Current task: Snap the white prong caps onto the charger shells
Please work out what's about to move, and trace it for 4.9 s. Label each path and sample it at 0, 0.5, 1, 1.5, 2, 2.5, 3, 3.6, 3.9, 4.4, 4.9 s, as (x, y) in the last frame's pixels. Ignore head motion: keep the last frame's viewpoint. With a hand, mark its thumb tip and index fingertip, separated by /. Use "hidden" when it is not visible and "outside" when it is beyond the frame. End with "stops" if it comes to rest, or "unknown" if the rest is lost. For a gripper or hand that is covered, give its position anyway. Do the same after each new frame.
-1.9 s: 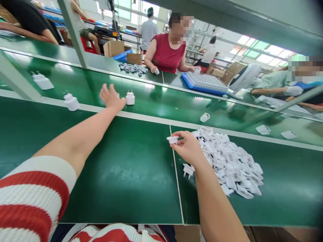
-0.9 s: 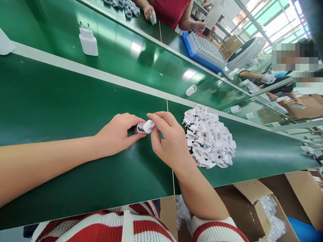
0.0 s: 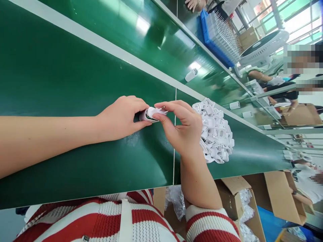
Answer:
white charger shell: (147, 116) (144, 116) (147, 117) outside hidden hidden hidden hidden hidden hidden hidden
white prong cap: (155, 112) (151, 113) (153, 114) outside hidden hidden hidden hidden hidden hidden hidden
white charger shell: (191, 75) (191, 75) (191, 75) (191, 75) (185, 44) (166, 115) (151, 116) (154, 116) (150, 116) stops
white prong cap: hidden hidden hidden hidden (227, 106) (234, 105) (163, 112) (167, 110) (158, 113) (157, 112) (155, 112)
left hand: (153, 122)/(149, 118) (153, 121)/(151, 118) (154, 124)/(156, 113) (137, 22)/(119, 11) (172, 59)/(160, 43) (161, 121)/(159, 112) (156, 122)/(151, 118) stops
right hand: (158, 111)/(154, 108) (155, 113)/(149, 111) (154, 112)/(147, 107) (188, 115)/(185, 110) (192, 94)/(193, 92) (187, 96)/(183, 98) (161, 113)/(161, 112) (170, 110)/(165, 107) (163, 112)/(156, 110) (166, 113)/(158, 109) (163, 111)/(155, 111)

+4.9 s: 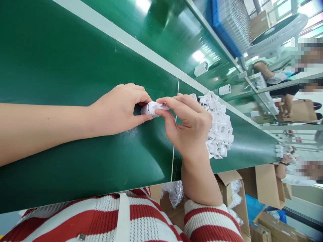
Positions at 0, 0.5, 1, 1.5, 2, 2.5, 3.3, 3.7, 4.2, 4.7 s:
white charger shell: (147, 110) (147, 110) (146, 110) (146, 110) (154, 108) outside hidden hidden hidden hidden
white prong cap: (156, 108) (157, 107) (154, 106) (154, 106) (166, 105) outside hidden hidden hidden hidden
white charger shell: (201, 69) (201, 69) (201, 69) (201, 69) (201, 69) (201, 69) (169, 102) (160, 111) (147, 110) (142, 111)
white prong cap: hidden hidden hidden hidden hidden (194, 100) (195, 96) (188, 94) (157, 104) (152, 107)
left hand: (155, 118)/(149, 113) (155, 118)/(149, 114) (154, 116)/(148, 112) (152, 116)/(146, 113) (157, 118)/(159, 106) outside (161, 109)/(161, 89) (155, 120)/(153, 109) (153, 119)/(148, 112) (153, 120)/(147, 114)
right hand: (165, 106)/(155, 105) (165, 109)/(158, 105) (165, 106)/(158, 106) (163, 106)/(156, 106) (162, 107)/(159, 92) (189, 103)/(188, 99) (192, 111)/(191, 88) (193, 97)/(185, 92) (165, 108)/(162, 74) (162, 110)/(154, 104)

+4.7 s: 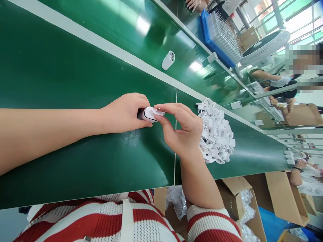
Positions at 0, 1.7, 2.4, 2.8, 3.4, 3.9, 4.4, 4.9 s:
white charger shell: (145, 115) outside outside outside hidden hidden hidden hidden
white prong cap: (153, 112) outside outside hidden hidden hidden hidden hidden
white charger shell: (168, 61) (168, 61) (161, 114) (160, 115) (158, 114) (154, 114) (146, 112) (147, 112)
white prong cap: hidden (236, 114) hidden hidden (185, 116) (164, 112) (147, 107) (150, 106)
left hand: (154, 124)/(149, 120) (208, 51)/(173, 50) (160, 120)/(162, 98) (160, 122)/(153, 115) (159, 121)/(153, 116) (159, 121)/(151, 118) stops
right hand: (162, 114)/(155, 110) (189, 112)/(189, 96) (181, 109)/(186, 91) (169, 111)/(162, 104) (165, 112)/(157, 106) (165, 111)/(156, 108) (166, 112)/(158, 108) (163, 111)/(156, 109)

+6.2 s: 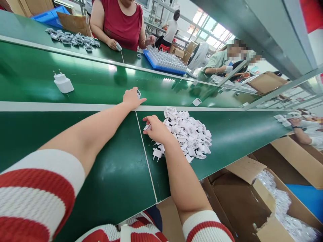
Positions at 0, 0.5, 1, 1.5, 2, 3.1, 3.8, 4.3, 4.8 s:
white charger shell: (138, 93) (114, 129) (108, 146) (106, 148) (104, 148) (97, 152) (71, 88) hidden hidden
white prong cap: (147, 127) (137, 129) (110, 139) (100, 146) (102, 145) (99, 145) (66, 81) hidden hidden
white charger shell: (197, 102) (197, 102) (197, 102) (197, 102) (197, 102) (197, 102) (197, 102) (197, 102) (162, 121)
white prong cap: hidden hidden hidden hidden hidden hidden (150, 133) (148, 113) (159, 106)
left hand: (146, 99)/(137, 89) (121, 134)/(121, 120) (114, 152)/(115, 142) (113, 151)/(113, 150) (112, 151)/(113, 149) (113, 150)/(114, 140) (81, 86)/(64, 86) (156, 102)/(148, 93) unknown
right hand: (146, 131)/(144, 121) (140, 128)/(136, 121) (114, 146)/(113, 130) (109, 142)/(106, 139) (112, 140)/(109, 141) (119, 139)/(113, 127) (148, 134)/(148, 133) (147, 110)/(147, 112) (163, 98)/(157, 106)

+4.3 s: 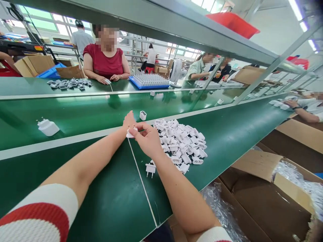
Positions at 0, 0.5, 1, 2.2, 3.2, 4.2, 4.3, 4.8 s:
white charger shell: (143, 116) (127, 136) (97, 174) (89, 179) (76, 154) (22, 160) (53, 176) (57, 192)
white prong cap: (131, 132) (138, 124) (108, 146) (103, 172) (101, 138) (30, 150) (69, 166) (79, 196)
right hand: (128, 130)/(131, 131) (139, 117)/(138, 124) (109, 146)/(112, 143) (107, 166)/(101, 169) (121, 167)/(121, 147) (108, 167)/(107, 155) (97, 175)/(95, 156) (89, 183)/(81, 178)

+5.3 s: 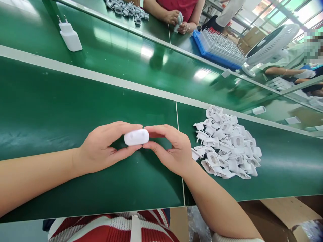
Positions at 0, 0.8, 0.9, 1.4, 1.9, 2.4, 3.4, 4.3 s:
white charger shell: (137, 137) (137, 141) (136, 142) (135, 144) (137, 145) (135, 140) (131, 166) (133, 164)
white prong cap: (138, 142) (140, 132) (141, 133) (141, 137) (140, 139) (133, 124) (130, 145) (137, 144)
left hand: (134, 143)/(145, 134) (139, 147)/(143, 135) (140, 147)/(143, 136) (138, 148)/(142, 137) (138, 150)/(144, 139) (140, 147)/(138, 133) (130, 152)/(144, 146) (132, 156)/(142, 154)
right hand: (147, 142)/(144, 133) (143, 146)/(141, 129) (145, 142)/(140, 131) (143, 146)/(139, 130) (151, 142)/(141, 131) (138, 161)/(142, 125) (147, 162)/(140, 154) (143, 160)/(131, 155)

